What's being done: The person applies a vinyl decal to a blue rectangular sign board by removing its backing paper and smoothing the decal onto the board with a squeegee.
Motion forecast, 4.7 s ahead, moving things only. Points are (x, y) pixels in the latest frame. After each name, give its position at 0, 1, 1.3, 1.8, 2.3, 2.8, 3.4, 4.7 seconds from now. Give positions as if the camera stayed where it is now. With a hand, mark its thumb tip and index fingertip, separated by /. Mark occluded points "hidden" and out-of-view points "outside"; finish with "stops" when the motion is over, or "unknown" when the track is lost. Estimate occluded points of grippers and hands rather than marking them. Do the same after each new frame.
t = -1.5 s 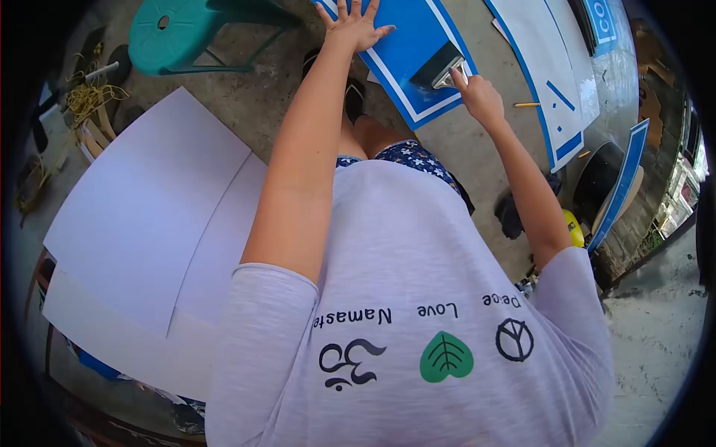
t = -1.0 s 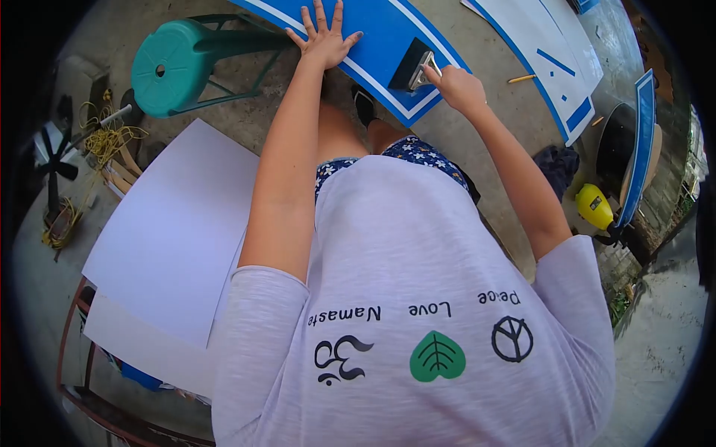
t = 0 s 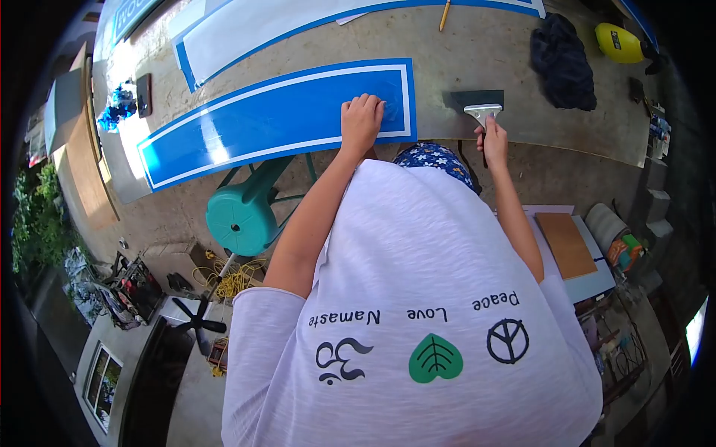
clear plastic transfer film: (387, 105) (388, 99) (386, 100) (380, 99) (362, 102) (360, 103) (352, 99) (349, 103)
left hand: (384, 105)/(379, 105) (394, 80)/(396, 79) (388, 81)/(392, 81) (374, 88)/(379, 88) (353, 83)/(355, 85) (363, 96)/(352, 80) (347, 91)/(343, 78) (342, 79)/(344, 79)
right hand: (487, 112)/(475, 132) (402, 226)/(403, 228) (414, 177)/(416, 179) (390, 123)/(403, 115) (387, 126)/(393, 117) (380, 122)/(384, 120) (376, 121)/(388, 112) (382, 132)/(390, 123)

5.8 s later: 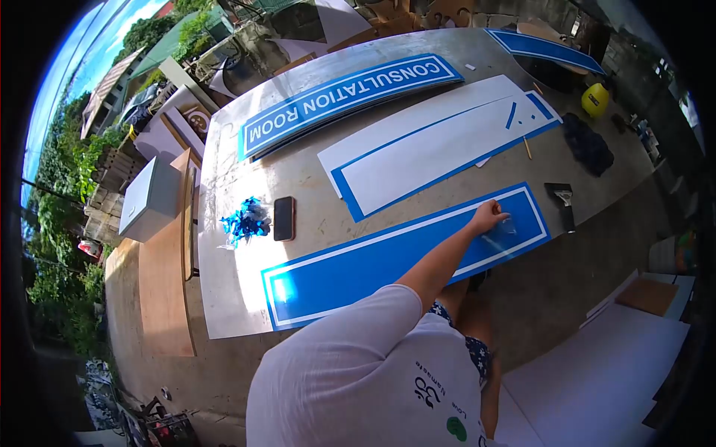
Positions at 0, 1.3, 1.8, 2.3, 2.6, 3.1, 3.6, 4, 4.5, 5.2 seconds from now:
clear plastic transfer film: (505, 227) (501, 230) (507, 227) (509, 222) (505, 223) (502, 221) (501, 224) (498, 225) (495, 227) (490, 229)
left hand: (507, 214)/(498, 214) (500, 218)/(502, 221) (500, 223)/(502, 211) (502, 228)/(504, 210) (499, 228)/(502, 211) (499, 232)/(498, 213) (495, 233)/(496, 214) (491, 233)/(492, 215) (487, 235)/(487, 216) (479, 238)/(480, 219)
right hand: (496, 335)/(491, 336) (496, 351)/(489, 351) (527, 317)/(528, 315) (521, 187)/(532, 177) stops

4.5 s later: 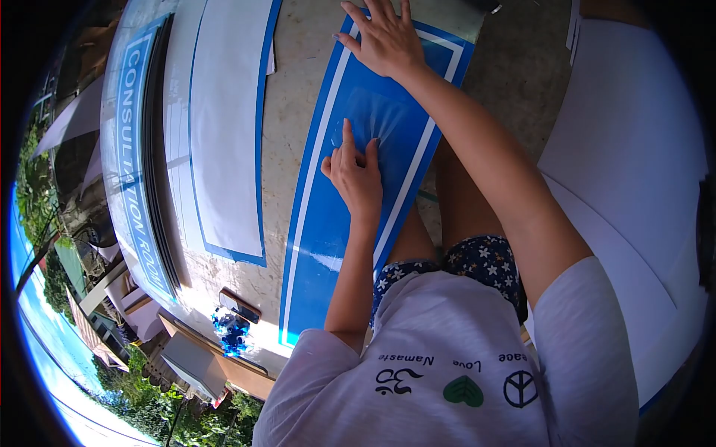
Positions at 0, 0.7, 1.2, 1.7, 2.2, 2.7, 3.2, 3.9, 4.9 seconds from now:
clear plastic transfer film: (370, 121) (367, 129) (366, 137) (363, 144) (361, 153) (358, 160) (354, 167) (347, 178) (340, 177)
left hand: (371, 142)/(345, 123) (367, 156)/(341, 137) (365, 165)/(339, 146) (363, 175)/(336, 156) (359, 186)/(332, 165) (357, 197)/(331, 178) (353, 207)/(327, 188) (346, 216)/(322, 193) (324, 189)/(315, 162)

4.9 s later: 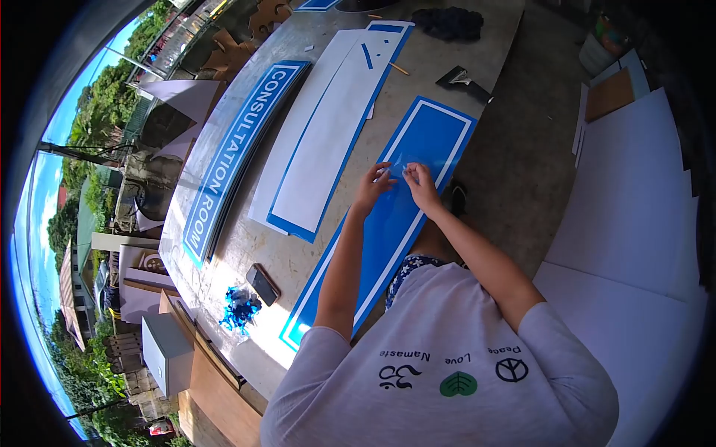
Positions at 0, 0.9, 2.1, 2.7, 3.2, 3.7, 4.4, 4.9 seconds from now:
clear plastic transfer film: (397, 170) (406, 166) (410, 171) (411, 174) (415, 177) (410, 177) (406, 187) (403, 192)
left hand: (387, 172)/(385, 160) (393, 158)/(391, 162) (397, 160)/(382, 165) (399, 166)/(400, 180) (402, 175)/(398, 183) (400, 181)/(398, 185) (399, 189)/(396, 195) (396, 198)/(393, 204)
right hand: (404, 171)/(406, 168) (414, 174)/(416, 174) (417, 172)/(417, 179) (440, 166)/(439, 170) (398, 124)/(398, 115) (395, 135)/(395, 115) stops

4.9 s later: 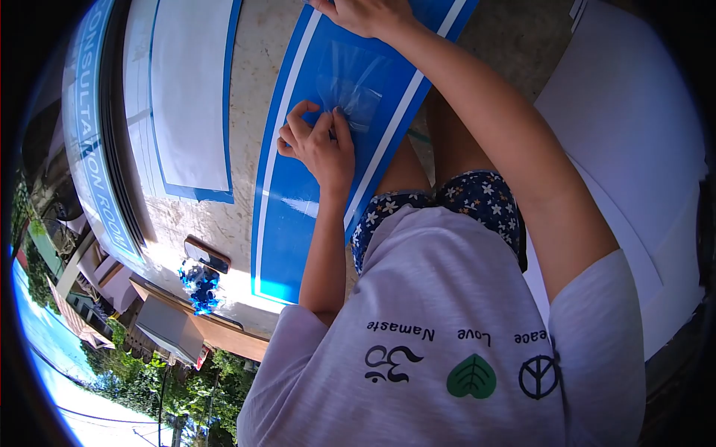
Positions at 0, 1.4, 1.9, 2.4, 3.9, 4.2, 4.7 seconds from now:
clear plastic transfer film: (349, 97) (342, 125) (338, 132) (339, 141) (330, 139) (330, 125) (334, 95)
left hand: (338, 112)/(335, 122) (331, 146)/(332, 160) (327, 155)/(328, 169) (327, 165)/(328, 177) (303, 153)/(278, 143) (303, 144)/(280, 109) (307, 106)/(306, 102)

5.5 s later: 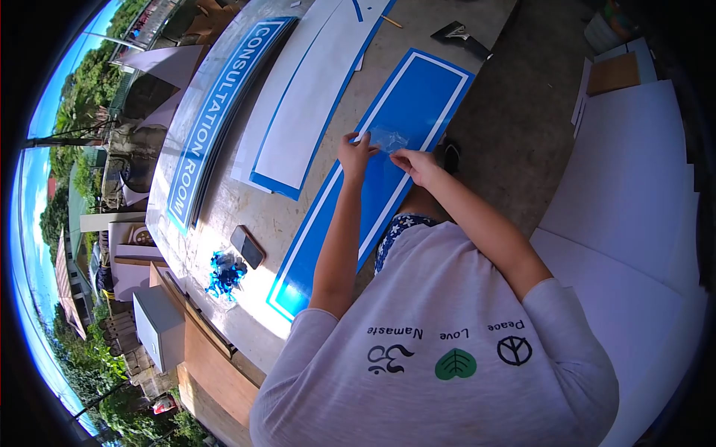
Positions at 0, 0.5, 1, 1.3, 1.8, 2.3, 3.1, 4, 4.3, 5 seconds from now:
clear plastic transfer film: (387, 141) (393, 146) (393, 146) (392, 151) (390, 157) (386, 164) (383, 175) (379, 187) (377, 191) (372, 201)
left hand: (371, 130)/(365, 134) (388, 140)/(385, 158) (388, 144)/(380, 151) (386, 148)/(381, 155) (385, 153)/(380, 162) (381, 161)/(375, 169) (376, 175)/(370, 182) (373, 188)/(368, 199) (372, 193)/(367, 203) (365, 202)/(361, 214)
right hand: (394, 150)/(394, 152) (401, 151)/(406, 160) (373, 99)/(373, 89) stops

